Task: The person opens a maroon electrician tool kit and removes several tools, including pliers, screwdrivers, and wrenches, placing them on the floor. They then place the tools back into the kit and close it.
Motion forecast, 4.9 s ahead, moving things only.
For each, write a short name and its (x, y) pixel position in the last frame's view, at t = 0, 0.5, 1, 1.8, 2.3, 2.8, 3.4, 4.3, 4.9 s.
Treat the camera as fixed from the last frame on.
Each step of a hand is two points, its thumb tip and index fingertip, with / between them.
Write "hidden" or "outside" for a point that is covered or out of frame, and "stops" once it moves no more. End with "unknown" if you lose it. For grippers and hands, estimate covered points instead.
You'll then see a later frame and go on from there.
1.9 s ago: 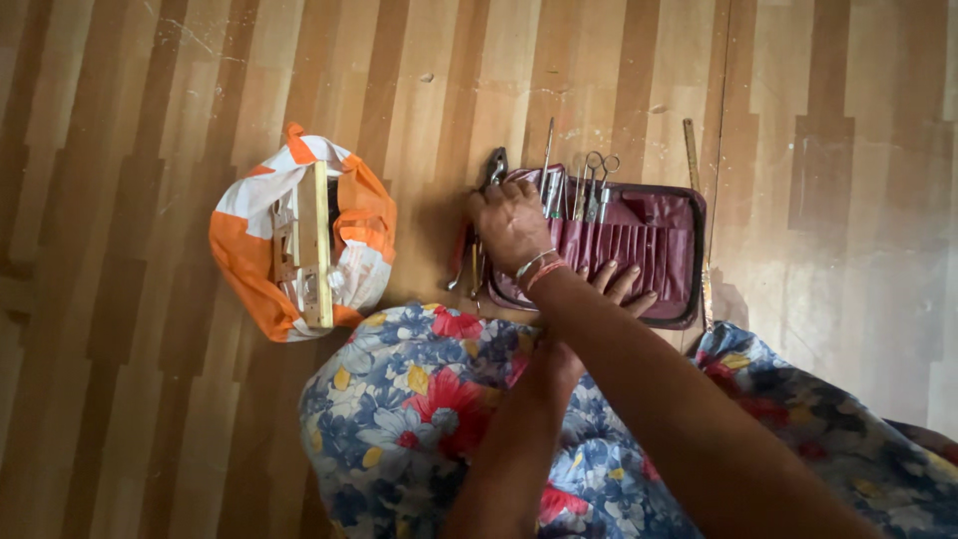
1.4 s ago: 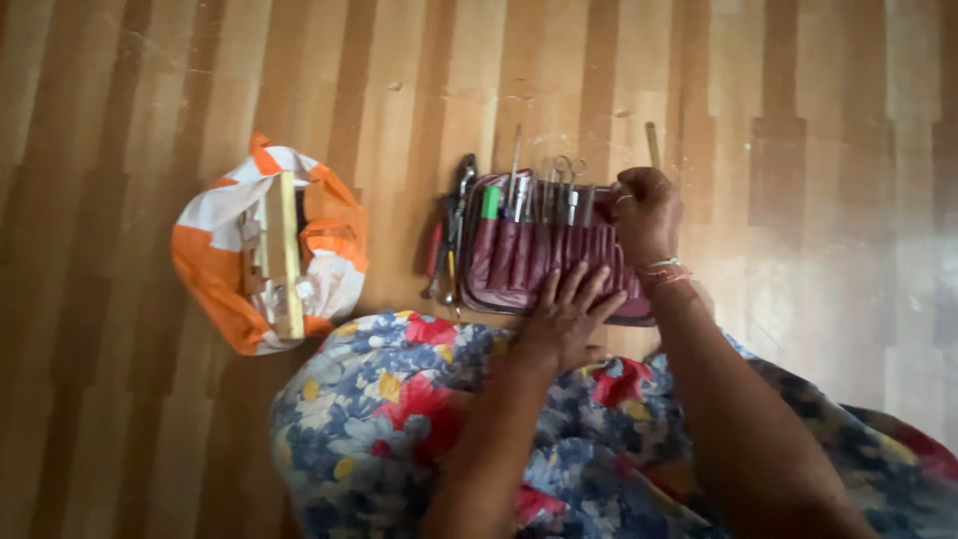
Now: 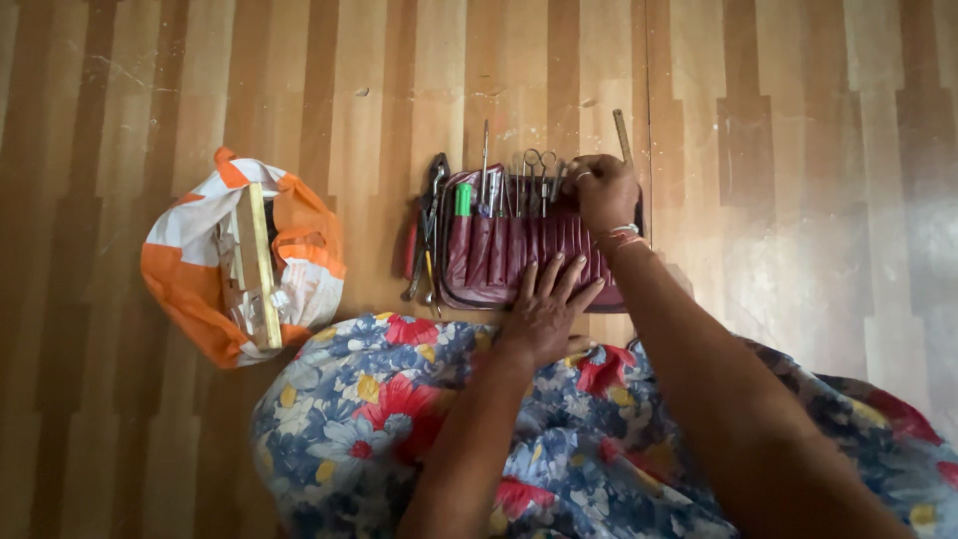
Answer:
small T-shaped socket wrench: (581, 177) (595, 197) (625, 190) (628, 205) (670, 181) (672, 229) stops
red-handled pliers: (427, 207) (427, 207) (427, 207) (427, 207) (427, 207) (427, 207) (432, 192) (418, 200) (450, 170)
right hand: (575, 164)/(573, 168) (607, 182)/(609, 177) (638, 175)/(643, 172) (642, 188)/(644, 187) (691, 174)/(691, 173) (557, 200)/(557, 187) (411, 247)/(420, 237) (422, 243)/(419, 226) (444, 241)/(439, 220)

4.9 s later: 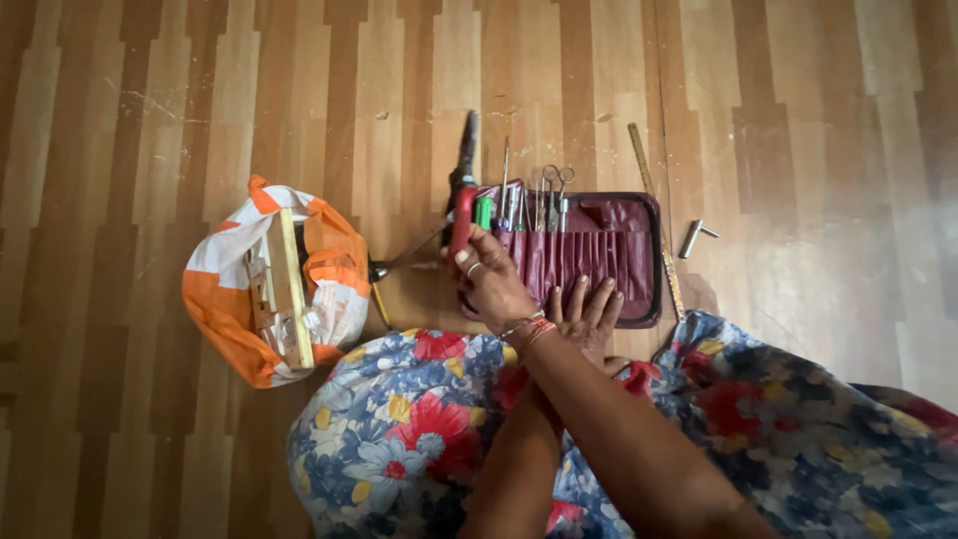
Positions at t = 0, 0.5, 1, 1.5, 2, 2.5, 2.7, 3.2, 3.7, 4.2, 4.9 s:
red-handled pliers: (463, 187) (484, 180) (494, 125) (688, 127) (662, 145) (637, 161) (632, 170) (629, 176) (642, 176) (649, 169) (649, 169)
darker steel ring spanner: (403, 287) (403, 287) (403, 287) (403, 287) (403, 287) (403, 287) (403, 287) (403, 287) (403, 287) (403, 287) (431, 299)
left hand: (624, 364)/(617, 290) (624, 353)/(615, 290) (613, 325)/(618, 291) (623, 361)/(612, 287) (621, 360)/(609, 287) (620, 361)/(610, 286) (619, 361)/(609, 286) (619, 360)/(609, 285) (617, 360)/(608, 286) (620, 357)/(612, 285) (431, 255)/(383, 233)
right hand: (458, 254)/(452, 234) (477, 249)/(472, 229) (518, 212)/(506, 179) (686, 192)/(672, 173) (657, 201)/(650, 180) (644, 206)/(634, 197) (643, 215)/(632, 207) (637, 224)/(635, 218) (660, 220)/(663, 206) (692, 246)/(698, 241) (598, 294)/(607, 288)

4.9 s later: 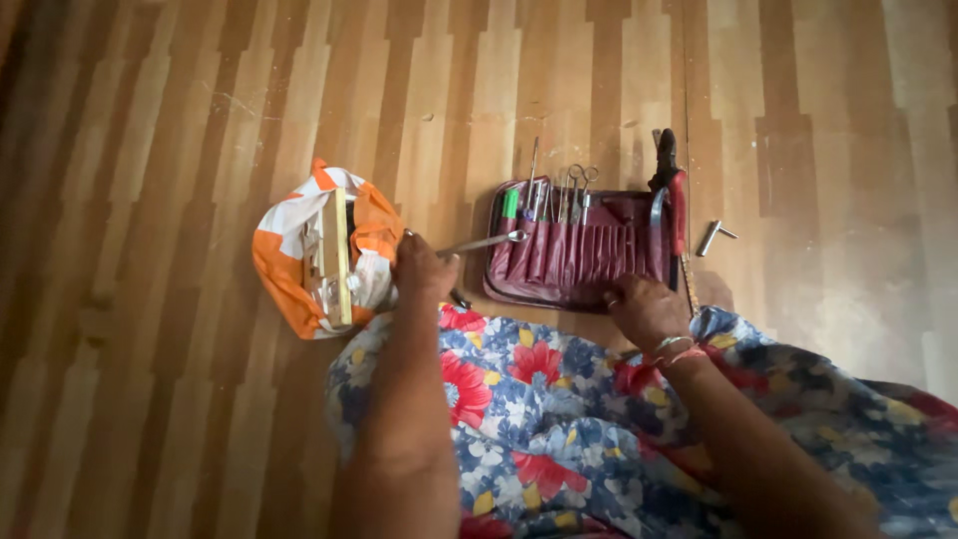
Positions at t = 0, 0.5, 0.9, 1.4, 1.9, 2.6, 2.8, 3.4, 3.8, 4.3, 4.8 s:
long silver ring spanner: (473, 246) (473, 246) (481, 233) (562, 183) (886, 158) (772, 231) (763, 237) (742, 166) stops
darker steel ring spanner: (451, 290) (425, 234) (431, 243) (434, 238) (573, 176) (720, 231) (715, 249) stops
yellow and black screwdriver: hidden hidden hidden hidden (591, 223) (708, 229) (715, 240) (715, 240) (715, 220) (701, 152) (640, 157)
left hand: (455, 251)/(413, 229) (454, 256)/(434, 233) (453, 270)/(423, 228) (437, 257)/(417, 218) (579, 207)/(566, 187) (713, 281)/(704, 243) (675, 316)/(682, 277) (621, 340)/(619, 281) stops
right hand: (607, 294)/(617, 291) (568, 283)/(567, 268) (503, 244)/(499, 232) (592, 217)/(582, 210) (803, 220)/(790, 214) (716, 268)/(728, 268) (710, 273)/(720, 277) (730, 248)/(746, 244) (708, 246)/(722, 249) (682, 179)/(740, 115) (645, 167)/(652, 101)

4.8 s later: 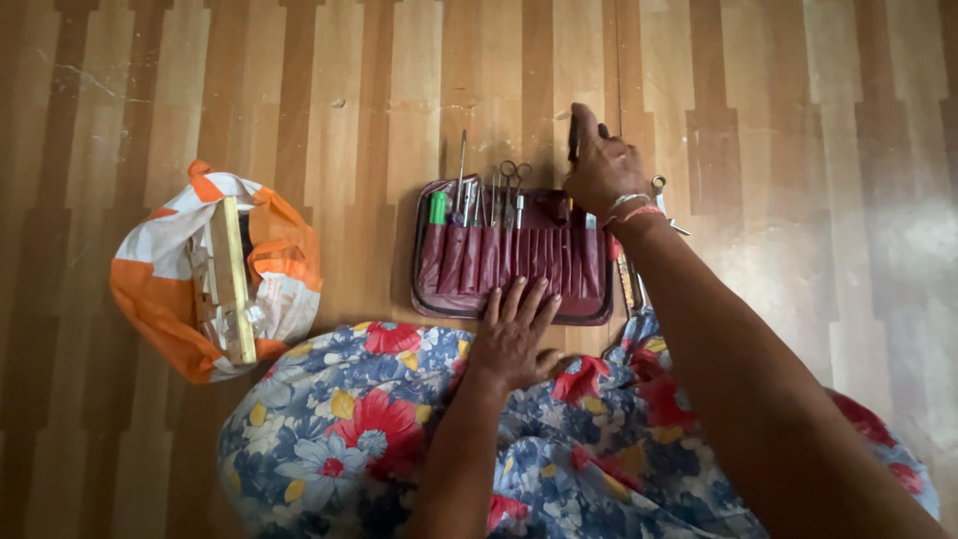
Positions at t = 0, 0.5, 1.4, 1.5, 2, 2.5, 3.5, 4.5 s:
long silver ring spanner: (660, 202) (660, 202) (660, 202) (660, 202) (660, 202) (660, 202) (660, 202) (678, 225)
darker steel ring spanner: (635, 284) (635, 284) (635, 284) (635, 284) (635, 284) (638, 242) (545, 168) (531, 226)
yellow and black screwdriver: (572, 168) (577, 173) (580, 190) (579, 194) (577, 213) stops
left hand: (562, 352)/(554, 294) (555, 312)/(543, 268) (548, 320)/(528, 255) (550, 322)/(528, 255) (547, 318)/(528, 254) (548, 321)/(529, 256) (548, 319)/(533, 261) (540, 315)/(535, 260)
right hand: (577, 175)/(583, 105) (578, 176)/(585, 115) (571, 177)/(587, 147) (570, 181)/(588, 152) (623, 177)/(626, 153) (639, 257)/(646, 258) (544, 186)/(555, 162) (662, 232)/(667, 233)

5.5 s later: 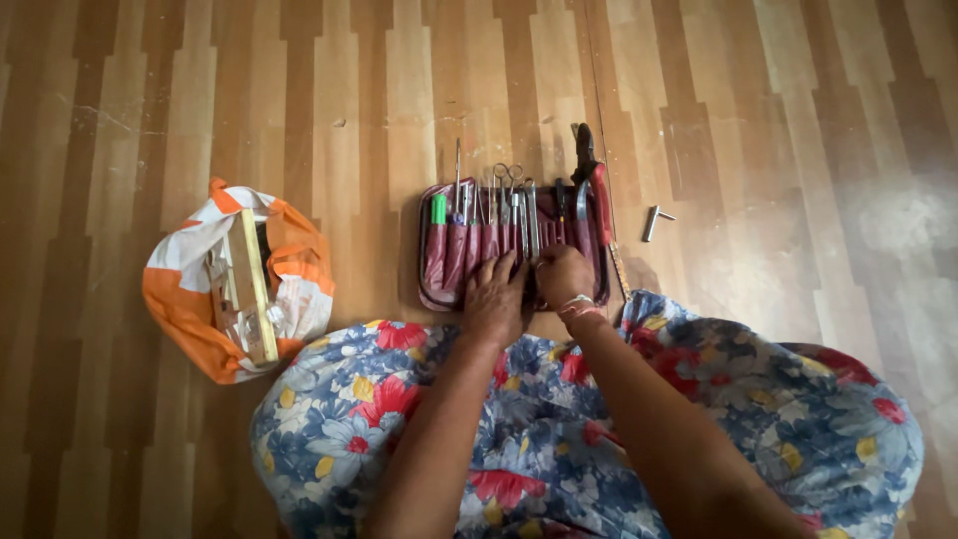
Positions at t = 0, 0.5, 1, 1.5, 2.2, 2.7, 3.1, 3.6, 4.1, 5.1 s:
small T-shaped socket wrench: (653, 223) (653, 223) (651, 218) (657, 212) (549, 233) (539, 224) stops
rusty hacksaw blade: (615, 258) (615, 258) (615, 258) (615, 258) (615, 258) (615, 258) (615, 258) (615, 258) (677, 160) (551, 197)
right hand: (537, 257)/(542, 251) (530, 253)/(533, 241) (667, 209)/(674, 208) (650, 219)/(654, 229) (554, 240)/(563, 218) (546, 216)/(532, 200) (544, 214)/(538, 199) (622, 274)/(633, 268) (660, 219)/(654, 225) (562, 265)/(576, 266)

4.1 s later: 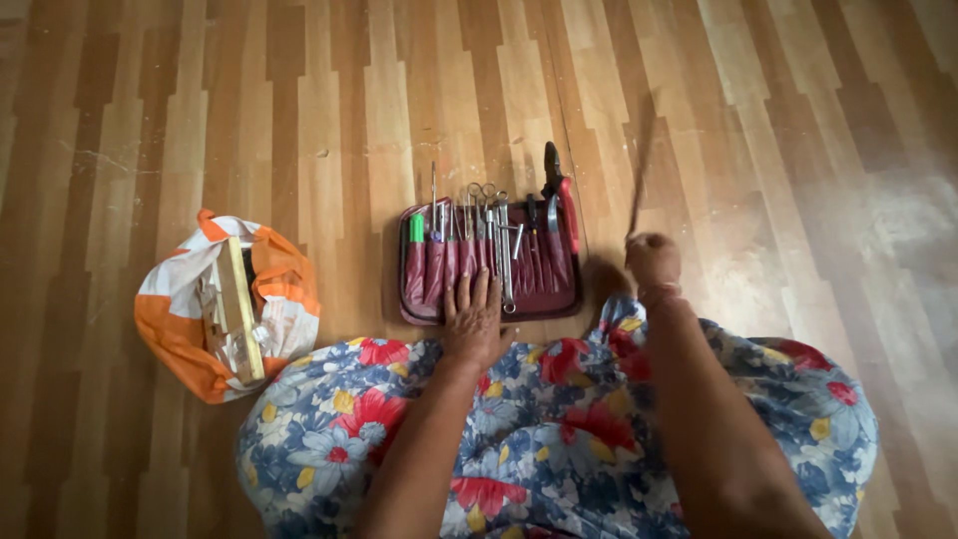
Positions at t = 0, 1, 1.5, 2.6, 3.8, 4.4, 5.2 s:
rusty hacksaw blade: (641, 177) (524, 217) (520, 233) stops
left hand: (515, 332)/(492, 275) (509, 336)/(492, 274) (472, 311)/(451, 248) (402, 263)/(402, 269) (400, 266)/(387, 259) (404, 267)/(385, 242) (403, 267)/(383, 243)
right hand: (632, 234)/(627, 239) (539, 281)/(553, 282) (556, 281)/(579, 280) (563, 247)/(570, 242) (570, 248)/(587, 229) (549, 267)/(573, 227) (552, 267)/(571, 229)

